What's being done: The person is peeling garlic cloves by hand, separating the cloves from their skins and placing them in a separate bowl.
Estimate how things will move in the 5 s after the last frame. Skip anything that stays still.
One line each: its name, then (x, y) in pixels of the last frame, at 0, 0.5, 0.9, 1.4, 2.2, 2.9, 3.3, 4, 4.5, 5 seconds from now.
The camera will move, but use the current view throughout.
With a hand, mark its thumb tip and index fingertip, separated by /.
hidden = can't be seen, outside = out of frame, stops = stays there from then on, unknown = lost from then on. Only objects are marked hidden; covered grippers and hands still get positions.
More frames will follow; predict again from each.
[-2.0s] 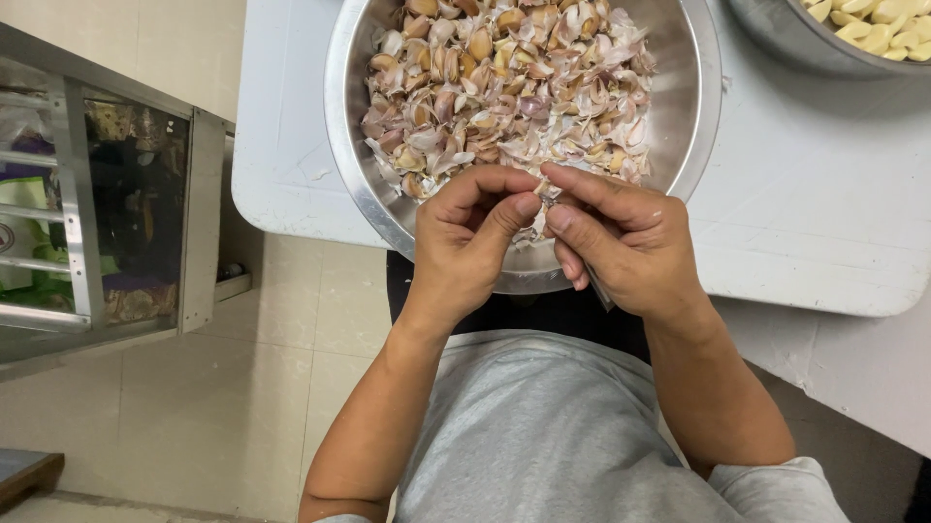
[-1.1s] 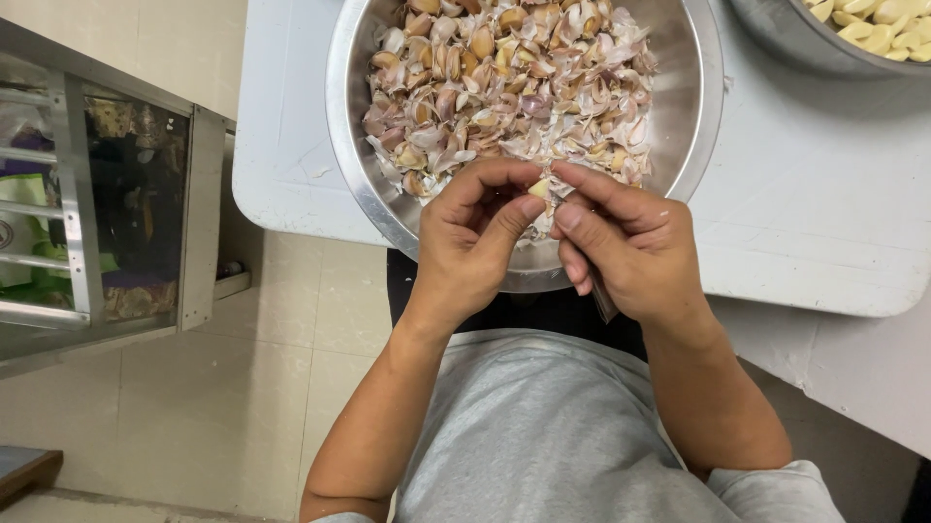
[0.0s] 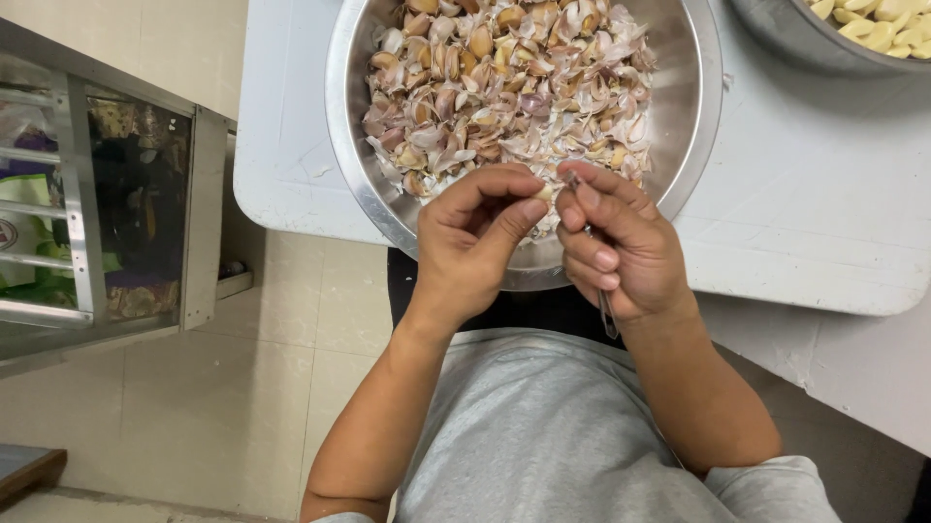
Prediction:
small metal peeling knife: (596, 269) (622, 273) (636, 293) (688, 260) (644, 235) (602, 274) (605, 272) (591, 275) (588, 276) (625, 265)
small garlic clove: (544, 192) (562, 148) hidden hidden hidden hidden hidden hidden hidden hidden
left hand: (541, 198)/(535, 179) (562, 147)/(567, 133) outside (605, 47)/(663, 11) (524, 171)/(545, 157) (561, 201)/(556, 184) (553, 200)/(551, 176) (546, 198)/(537, 189) (537, 196)/(535, 175) (543, 217)/(538, 178)
right hand: (584, 195)/(566, 163) (599, 201)/(591, 170) (607, 228)/(585, 205) (665, 191)/(656, 160) (620, 161)/(613, 128) (568, 202)/(557, 168) (571, 206)/(558, 171) (564, 200)/(553, 171) (562, 203)/(551, 178) (613, 185)/(607, 155)

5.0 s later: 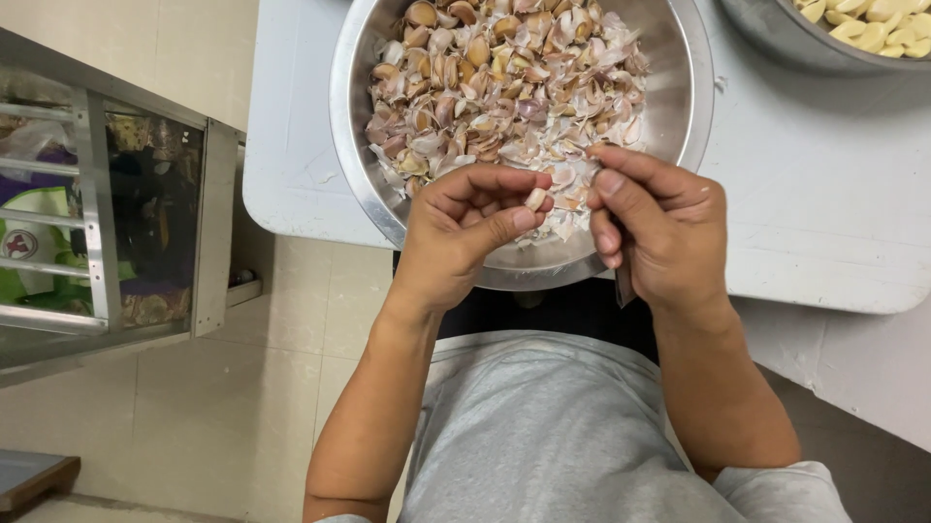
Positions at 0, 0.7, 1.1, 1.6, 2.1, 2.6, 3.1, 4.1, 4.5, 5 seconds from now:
small metal peeling knife: (620, 256) (588, 273) (592, 273) (586, 273) (585, 276) (593, 268) (582, 271) (577, 268) (577, 269) (598, 271)
left hand: (538, 212)/(532, 175) (529, 195)/(517, 168) (531, 193)/(520, 164) (539, 196)/(516, 158) (532, 195)/(502, 145) (520, 192)/(494, 141) (526, 192)/(499, 155) (524, 196)/(482, 157) (525, 201)/(479, 159) (519, 190)/(477, 148)
right hand: (605, 179)/(597, 150) (558, 217)/(547, 181) (559, 217)/(548, 179) (555, 213)/(544, 177) (557, 205)/(547, 178) (565, 196)/(555, 166) (550, 204)/(539, 176) (544, 205)/(535, 174) (547, 200)/(540, 173) (570, 189)/(556, 165)

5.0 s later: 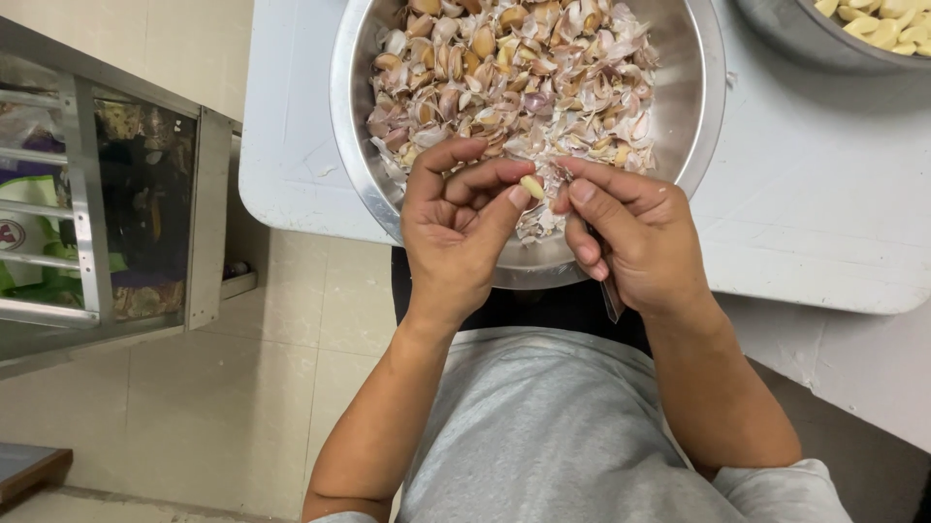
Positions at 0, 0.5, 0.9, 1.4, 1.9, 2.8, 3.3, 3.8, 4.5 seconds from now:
small metal peeling knife: (601, 272) (587, 269) (590, 264) (592, 265) (599, 277) (653, 248) (671, 255) (621, 273) (616, 276)
slender garlic clove: (532, 187) (534, 182) (536, 180) (538, 184) (538, 196) (548, 229) (554, 218) (561, 204) (558, 211)
left hand: (521, 189)/(478, 146) (525, 185)/(488, 144) (529, 189)/(498, 154) (533, 191)/(502, 161) (529, 197)/(498, 155) (504, 184)/(528, 183) (554, 221)/(541, 218) (557, 207)/(557, 192) (548, 212)/(552, 203)
right hand: (573, 188)/(559, 163) (553, 202)/(545, 169) (561, 200)/(555, 163) (561, 205)/(551, 171) (571, 209)/(557, 184) (634, 171)/(628, 147) (652, 180)/(648, 156) (580, 215)/(569, 184) (575, 216)/(563, 196)

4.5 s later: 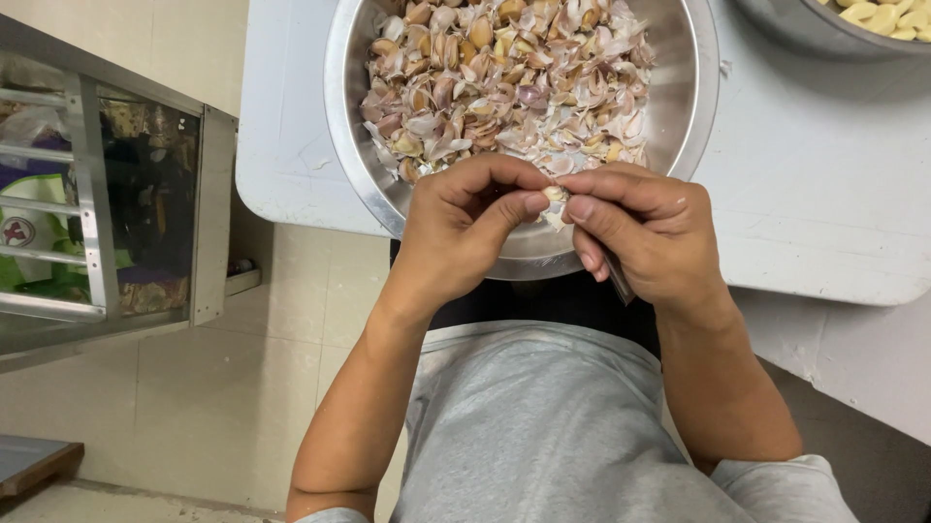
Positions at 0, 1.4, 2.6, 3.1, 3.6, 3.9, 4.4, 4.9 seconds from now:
small metal peeling knife: (610, 263) (605, 271) (597, 271) (594, 271) (611, 271) (597, 275) (590, 282) (592, 273)
slender garlic clove: (553, 196) (549, 201) (537, 193) (538, 194) (537, 202) (535, 200) (537, 207) (540, 191)
left hand: (543, 196)/(548, 187) (550, 216)/(529, 179) (535, 206)/(503, 167) (532, 204)/(506, 162) (529, 209)/(505, 160) (528, 205)/(501, 160) (528, 208)/(511, 165) (547, 213)/(537, 178)
right hand: (571, 203)/(560, 183) (575, 209)/(567, 186) (564, 216)/(553, 183) (566, 212)/(553, 186) (581, 208)/(569, 179) (564, 222)/(553, 194) (566, 223)/(553, 200) (566, 215)/(557, 190)

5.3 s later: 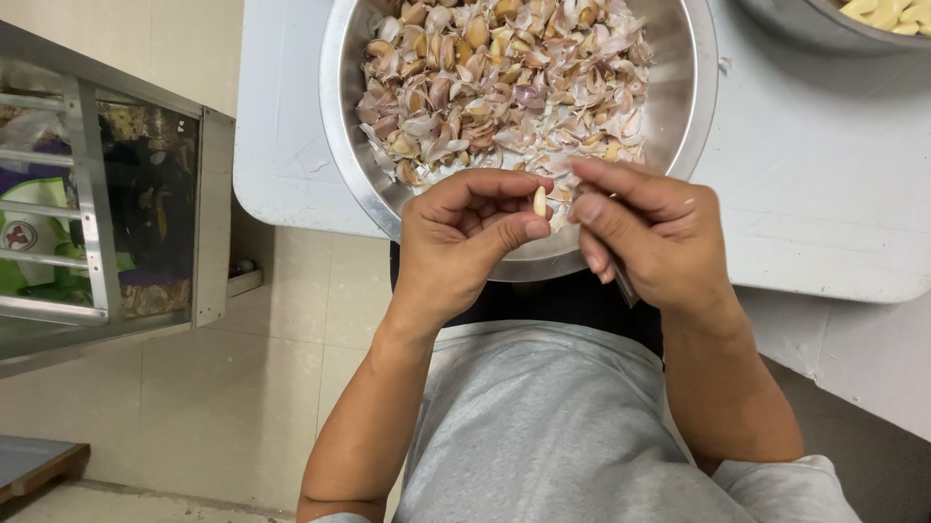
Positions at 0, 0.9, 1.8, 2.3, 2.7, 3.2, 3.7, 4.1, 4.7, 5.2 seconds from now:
small metal peeling knife: (614, 264) (604, 281) (602, 283) (600, 279) (617, 271) (644, 268) (690, 296) (688, 279) (659, 233) (663, 226)
slender garlic clove: (540, 202) (548, 210) (544, 211) (537, 201) (536, 200) (565, 171) hidden hidden hidden hidden
left hand: (547, 226)/(532, 185) (549, 224)/(544, 208) (547, 223)/(536, 200) (545, 221)/(516, 157) (536, 220)/(495, 127) (565, 175)/(563, 117) outside (615, 31)/(596, 34) (478, 169)/(492, 167) (520, 195)/(544, 203)
right hand: (581, 204)/(570, 165) (568, 220)/(556, 198) (565, 226)/(553, 200) (564, 222)/(550, 188) (587, 194)/(575, 167) (615, 183)/(598, 157) (665, 224)/(646, 200) (663, 208)/(645, 183) (624, 157)/(635, 137) (629, 146)/(643, 137)

